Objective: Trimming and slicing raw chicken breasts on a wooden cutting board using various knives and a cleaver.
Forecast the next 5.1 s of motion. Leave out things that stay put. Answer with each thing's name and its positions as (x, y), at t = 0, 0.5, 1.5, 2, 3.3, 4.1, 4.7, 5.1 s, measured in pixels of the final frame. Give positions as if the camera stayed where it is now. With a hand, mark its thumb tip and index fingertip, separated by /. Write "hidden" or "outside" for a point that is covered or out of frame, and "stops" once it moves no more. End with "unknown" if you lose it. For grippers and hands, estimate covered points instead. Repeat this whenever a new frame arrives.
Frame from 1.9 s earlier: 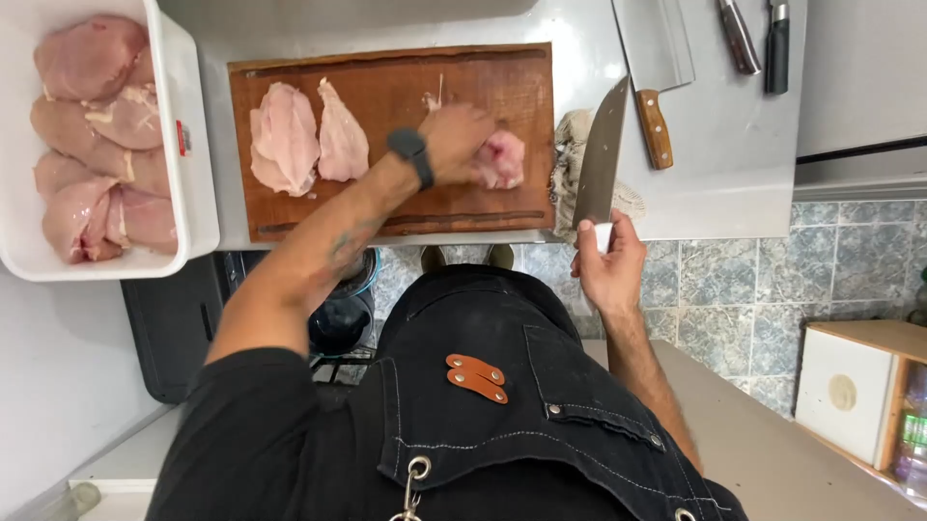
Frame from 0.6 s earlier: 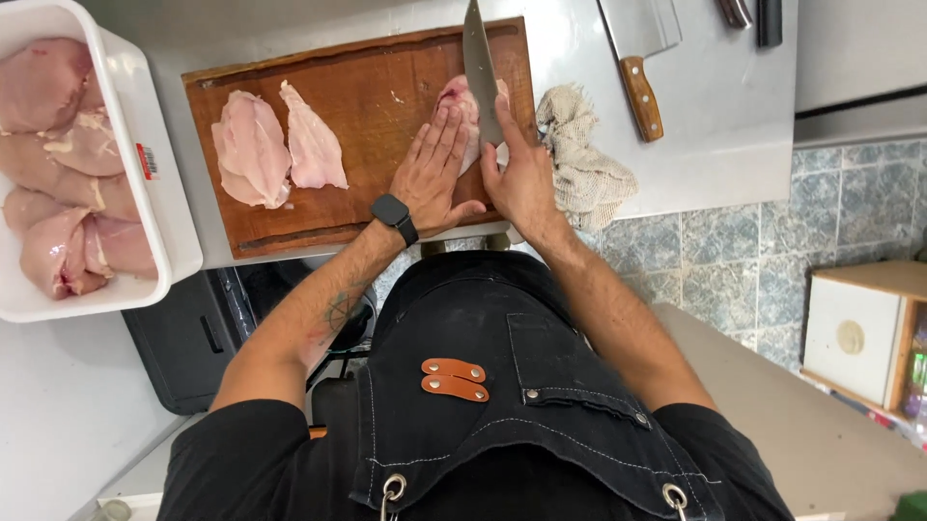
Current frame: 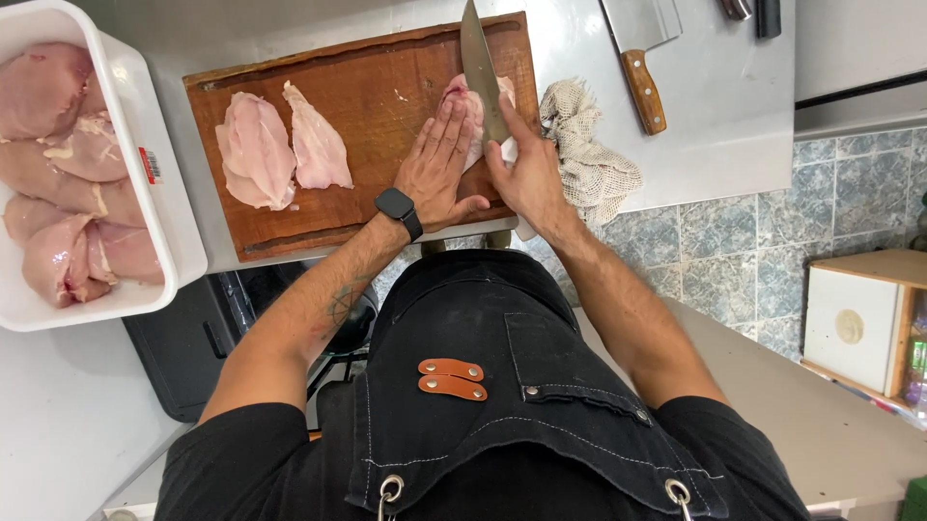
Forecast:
white-handled chef's knife: (482, 87) (484, 148) (536, 272) (478, 136) (549, 105) (513, 94) (524, 179) (524, 215)
left hand: (491, 205)/(470, 119) (491, 208)/(470, 117) (461, 136)/(453, 102) (426, 111)/(419, 130) (259, 115)/(270, 105) (506, 195)/(484, 107) (506, 197)/(489, 106) (501, 189)/(489, 107)
right hand: (494, 141)/(503, 92) (492, 185)/(495, 139) (553, 291)/(528, 248) (480, 181)/(489, 125) (545, 146)/(560, 104) (516, 145)/(534, 92) (525, 205)/(528, 158) (534, 242)/(530, 196)

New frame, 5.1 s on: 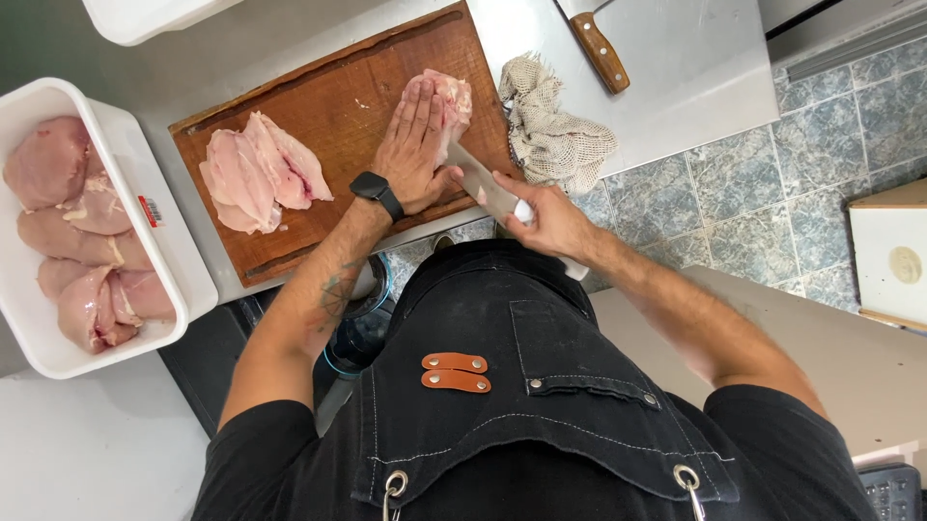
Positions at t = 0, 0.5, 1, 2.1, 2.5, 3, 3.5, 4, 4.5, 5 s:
white-handled chef's knife: (492, 195) (524, 151) (440, 100) (417, 125) (485, 179) (483, 139) (536, 126) (477, 147) (454, 162) (447, 200)
pale chicken breast: (446, 107) (435, 122) (429, 122) (437, 114) (437, 114) (437, 114) (448, 135) (437, 168) stops
left hand: (463, 173)/(437, 95) (402, 95)/(415, 80) (404, 104)/(408, 104) (356, 101)/(362, 90) (253, 124)/(253, 110) (273, 210)/(230, 111) (452, 140)/(454, 131) (414, 126)/(404, 105) (431, 134)/(430, 87) (431, 135)/(428, 84)
right hand: (506, 220)/(495, 175) (532, 185)/(534, 130) (457, 142)/(454, 93) (439, 161)/(419, 122) (499, 217)/(500, 169) (499, 182)/(501, 155) (529, 187)/(549, 132) (477, 203)/(498, 168) (450, 206)/(470, 176) (449, 237)/(464, 203)

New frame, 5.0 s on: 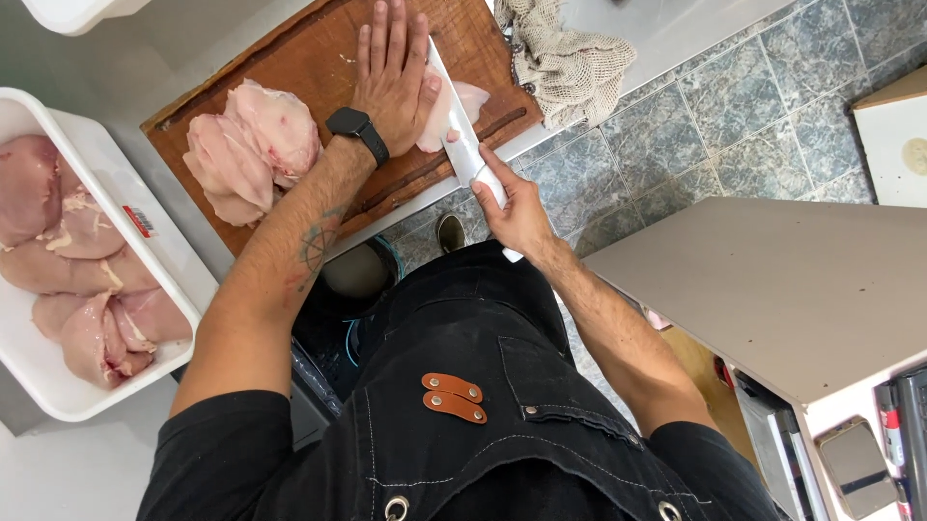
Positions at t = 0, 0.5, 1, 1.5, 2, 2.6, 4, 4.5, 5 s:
white-handled chef's knife: (463, 145) (472, 178) (486, 199) (436, 128) (489, 25) (431, 23) (352, 24) (326, 35) (391, 35)
pale chicken breast: (452, 113) (452, 113) (435, 115) (445, 110) (446, 108) (251, 115) hidden hidden hidden
red-streaked chicken breast: (96, 340) (96, 340) (96, 340) (96, 340) (96, 340) (96, 340) (96, 340) (100, 331) (110, 322)
left hand: (434, 74)/(421, 15) (429, 81)/(417, 21) (373, 112)/(382, 121) (388, 102)/(387, 106) (434, 110)/(410, 64) (218, 129)/(183, 121) outside/(42, 477) (69, 371)/(46, 342) (87, 331)/(93, 346)
right hand: (474, 185)/(482, 146) (489, 211)/(486, 169) (513, 239)/(510, 196) (461, 184)/(464, 140) (490, 105)/(514, 51) (492, 31)/(473, 31) (401, 57)/(406, 47) (366, 86)/(392, 84) (423, 99)/(439, 85)

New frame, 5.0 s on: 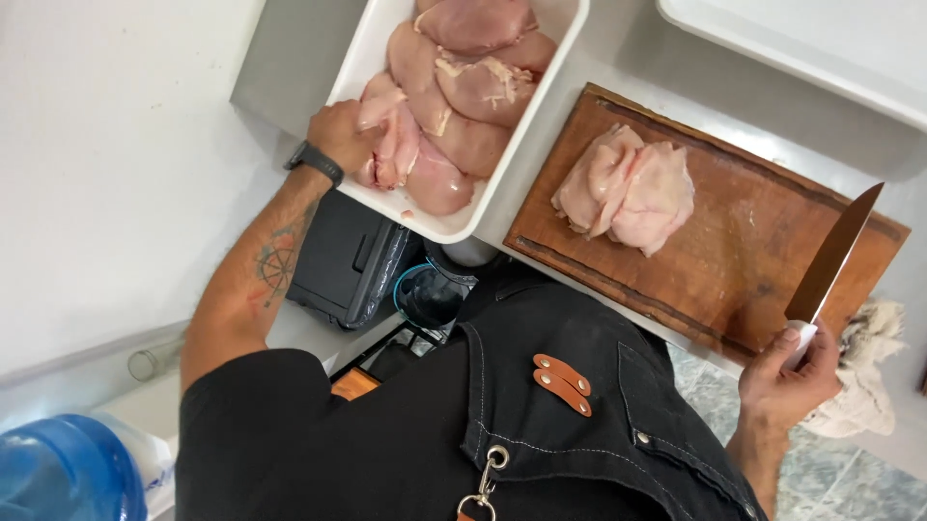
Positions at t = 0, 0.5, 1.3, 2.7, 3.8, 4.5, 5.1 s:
white-handled chef's knife: (826, 275) (918, 347) outside outside (833, 309) (754, 296) (766, 300)
beige mesh cloth: (862, 376) (862, 376) (858, 356) (894, 347) stops
red-streaked chicken breast: (382, 127) (435, 111) (801, 223) stops
small pink chicken breast: (385, 101) (385, 101) (385, 101) (385, 101) (438, 17) (520, 16) (520, 16)
glossy pink chicken breast: (435, 177) (435, 177) (435, 177) (435, 177) (435, 177) (408, 162) (433, 81)
left hand: (382, 128)/(366, 136) (423, 89)/(399, 97) (865, 401)/(892, 372) (696, 245)/(714, 204) (454, 23)/(452, 22) (430, 190)/(411, 167) (613, 178)/(572, 147)
right hand: (794, 331)/(796, 322) (874, 380)/(894, 388) outside outside/(921, 385) (828, 353)/(826, 335) (773, 340)/(801, 325) (684, 246)/(711, 220)

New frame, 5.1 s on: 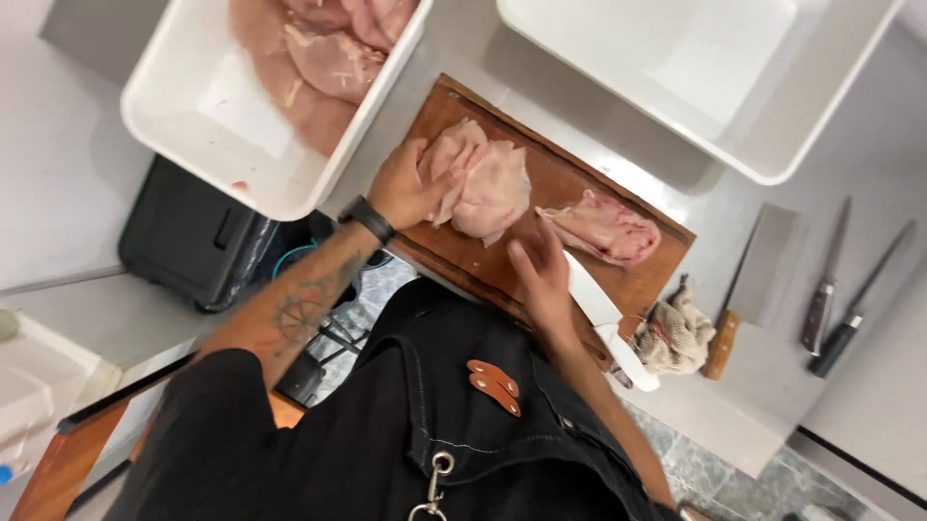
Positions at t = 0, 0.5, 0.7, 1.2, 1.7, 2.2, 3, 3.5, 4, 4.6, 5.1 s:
white-handled chef's knife: (603, 318) (603, 318) (603, 318) (603, 318) (603, 318) (603, 318) (674, 332) (655, 349) (649, 360) (619, 352) (557, 391)
beige mesh cloth: (674, 336) (674, 336) (674, 336) (674, 336) (674, 336) (765, 330) (541, 245) (446, 129) (465, 221) stops
pile of thin chicken fillets: (475, 181) (491, 191) (444, 160) (238, 107) stops
red-streaked chicken breast: (605, 229) (605, 229) (605, 229) (605, 229) (605, 229) (605, 229) (605, 229) (605, 229) (630, 224) (607, 233) (599, 234)
glossy pink chicken breast: (285, 47) outside stops
left hand: (457, 175)/(426, 140) (488, 178)/(475, 198) (406, 148)/(401, 141) (77, 107)/(42, 80) (542, 222)/(554, 191) (759, 344)/(754, 315) (553, 284)/(570, 264) (433, 147)/(436, 126) (641, 241)/(640, 219) (645, 229)/(618, 236) (629, 234)/(613, 226)
right hand: (514, 243)/(545, 221) (488, 167)/(481, 175) (433, 141)/(436, 153) (436, 93)/(443, 67) (719, 337)/(745, 324) (770, 357)/(778, 341) (646, 379)/(674, 371) (602, 402)/(636, 395) (632, 388)/(616, 397) (627, 374)/(644, 334) (573, 412)/(569, 362)

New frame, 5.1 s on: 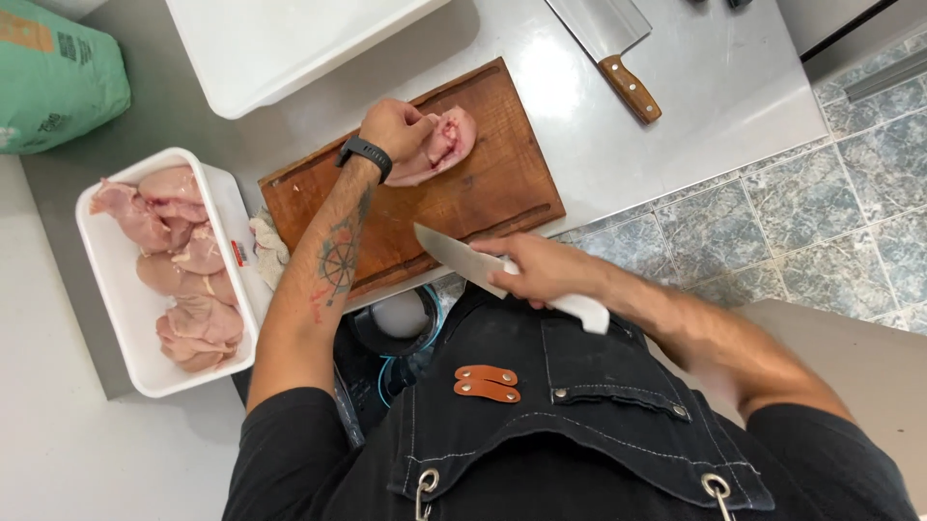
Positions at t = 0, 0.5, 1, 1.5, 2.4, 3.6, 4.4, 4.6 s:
white-handled chef's knife: (492, 272) (497, 211) (497, 261) (469, 151) (461, 135) (446, 134) (479, 238) (445, 152)
red-streaked chicken breast: (437, 145) (430, 140) (430, 141) (433, 144) (421, 144) stops
left hand: (434, 123)/(427, 130) (433, 125)/(424, 133) (428, 113)/(420, 126) (437, 142)/(422, 137) (410, 138)/(408, 146) (397, 141)/(399, 147) (373, 131)/(370, 151) (401, 138)/(383, 148)
right hand: (495, 273)/(471, 245) (496, 214)/(493, 174) (495, 263)/(475, 227) (471, 180)/(471, 137) (466, 162)/(467, 118) (449, 159)/(450, 113) (473, 243)/(463, 205) (445, 171)/(441, 128)

